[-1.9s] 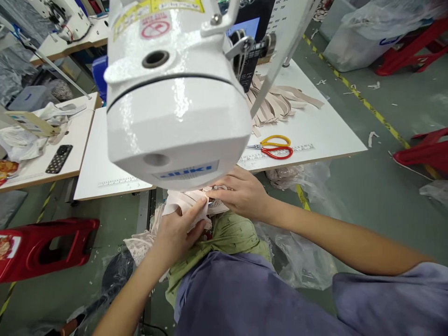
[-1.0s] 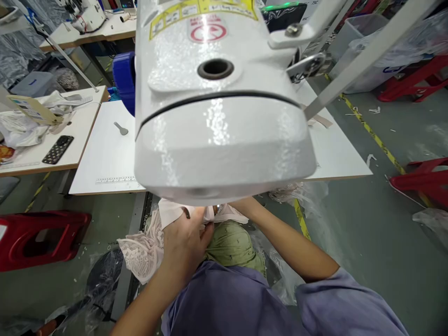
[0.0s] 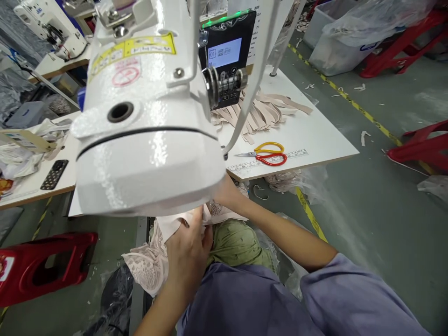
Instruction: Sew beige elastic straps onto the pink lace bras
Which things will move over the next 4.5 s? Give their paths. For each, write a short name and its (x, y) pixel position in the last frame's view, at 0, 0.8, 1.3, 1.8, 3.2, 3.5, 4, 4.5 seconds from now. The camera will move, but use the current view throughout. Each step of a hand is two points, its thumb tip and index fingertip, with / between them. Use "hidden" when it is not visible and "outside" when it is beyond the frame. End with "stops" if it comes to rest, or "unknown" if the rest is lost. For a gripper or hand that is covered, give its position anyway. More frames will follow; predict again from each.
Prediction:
pink lace bra: (196, 217) (194, 215) (230, 239) (213, 235) (210, 233) (209, 241) (200, 243) (197, 244)
red and yellow scissors: (266, 154) (266, 154) (266, 154) (266, 154) (266, 154) (263, 157) (248, 263) (226, 264)
left hand: (203, 225)/(196, 203) (205, 230)/(178, 210) (233, 286)/(233, 258) (196, 243)/(201, 260) (202, 240)/(202, 253) (198, 245)/(201, 256) (191, 242)/(198, 254) (192, 249)/(197, 259)

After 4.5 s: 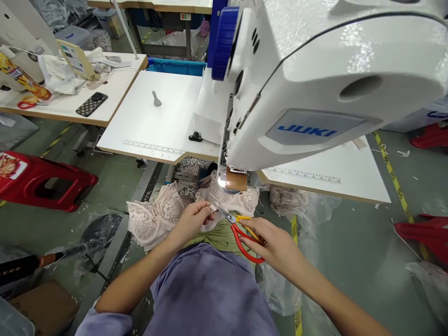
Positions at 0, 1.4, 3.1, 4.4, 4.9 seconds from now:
pink lace bra: (218, 207) (219, 204) (264, 207) (234, 178) (232, 179)
red and yellow scissors: (242, 231) (236, 230) (306, 156) stops
left hand: (213, 209)/(214, 219) (213, 204)/(211, 216) (243, 290)/(229, 211) (223, 202)/(230, 178) (224, 203)/(229, 179)
right hand: (245, 237)/(238, 225) (235, 233)/(233, 220) (260, 197)/(247, 202) unknown

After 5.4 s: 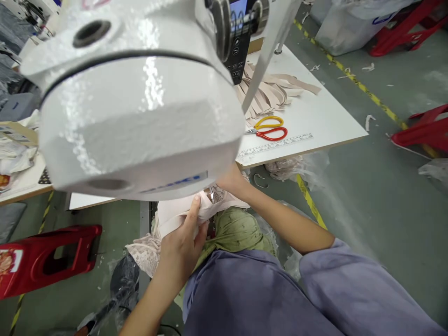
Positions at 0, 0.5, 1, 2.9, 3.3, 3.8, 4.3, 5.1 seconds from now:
pink lace bra: (193, 207) (193, 205) (201, 202) (223, 202) (226, 192) stops
pink lace bra: (145, 250) (145, 250) (145, 250) (160, 253) (171, 281) (261, 247) (245, 229) (229, 255)
beige elastic strap: hidden hidden hidden hidden hidden hidden (237, 105) (231, 183)
left hand: (200, 224)/(194, 198) (203, 224)/(196, 196) (208, 222)/(191, 193) (148, 267)/(149, 277) (172, 275)/(172, 292) (235, 231)/(232, 238) (219, 227)/(216, 213) (219, 218)/(227, 205)
right hand: (196, 165)/(195, 163) (207, 165)/(205, 164) (214, 188)/(217, 182) (239, 214)/(236, 208) (196, 294)/(191, 276) (245, 148)/(245, 150) (238, 108)/(242, 114) (234, 179)/(229, 181)

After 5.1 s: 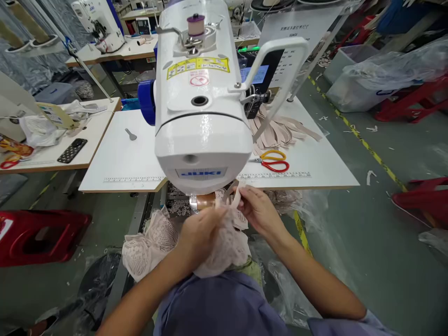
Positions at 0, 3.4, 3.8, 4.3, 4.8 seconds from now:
pink lace bra: (224, 247) (210, 241) (206, 238) (207, 260) (210, 264)
beige elastic strap: (234, 194) hidden hidden (217, 224) (215, 222)
left hand: (219, 221)/(228, 213) (204, 207)/(210, 202) (203, 212)/(205, 199) (200, 238)/(204, 237) (206, 242)/(207, 244)

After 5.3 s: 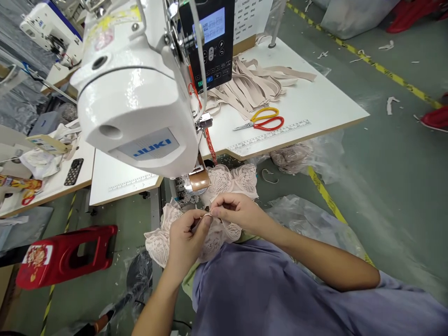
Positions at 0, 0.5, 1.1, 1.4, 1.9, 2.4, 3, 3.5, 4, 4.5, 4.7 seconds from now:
pink lace bra: (216, 235) (216, 233) (216, 234) (214, 236) (213, 233) (215, 226) (209, 223) (208, 225) (207, 226) (207, 222) (208, 218)
beige elastic strap: (207, 203) (208, 206) (208, 207) (207, 214) (209, 213) (221, 189) (206, 180) (203, 182) (202, 183) (203, 181) hidden
left hand: (207, 218)/(209, 219) (206, 216)/(208, 217) (204, 216)/(205, 224) (209, 220)/(209, 218) (208, 223)/(208, 212) (203, 208)/(207, 200) (196, 194)/(204, 187) (196, 197)/(204, 191) (194, 199)/(202, 191) (193, 190)/(200, 184) (192, 187)/(198, 181)
right hand: (210, 212)/(212, 214) (211, 213)/(213, 215) (209, 220)/(211, 221) (211, 217)/(213, 218) (213, 215)/(215, 217) (226, 184)/(220, 183) (209, 155)/(212, 151) (196, 162)/(202, 152) (197, 162)/(201, 166) (199, 163)/(203, 162) (196, 162)/(203, 160)

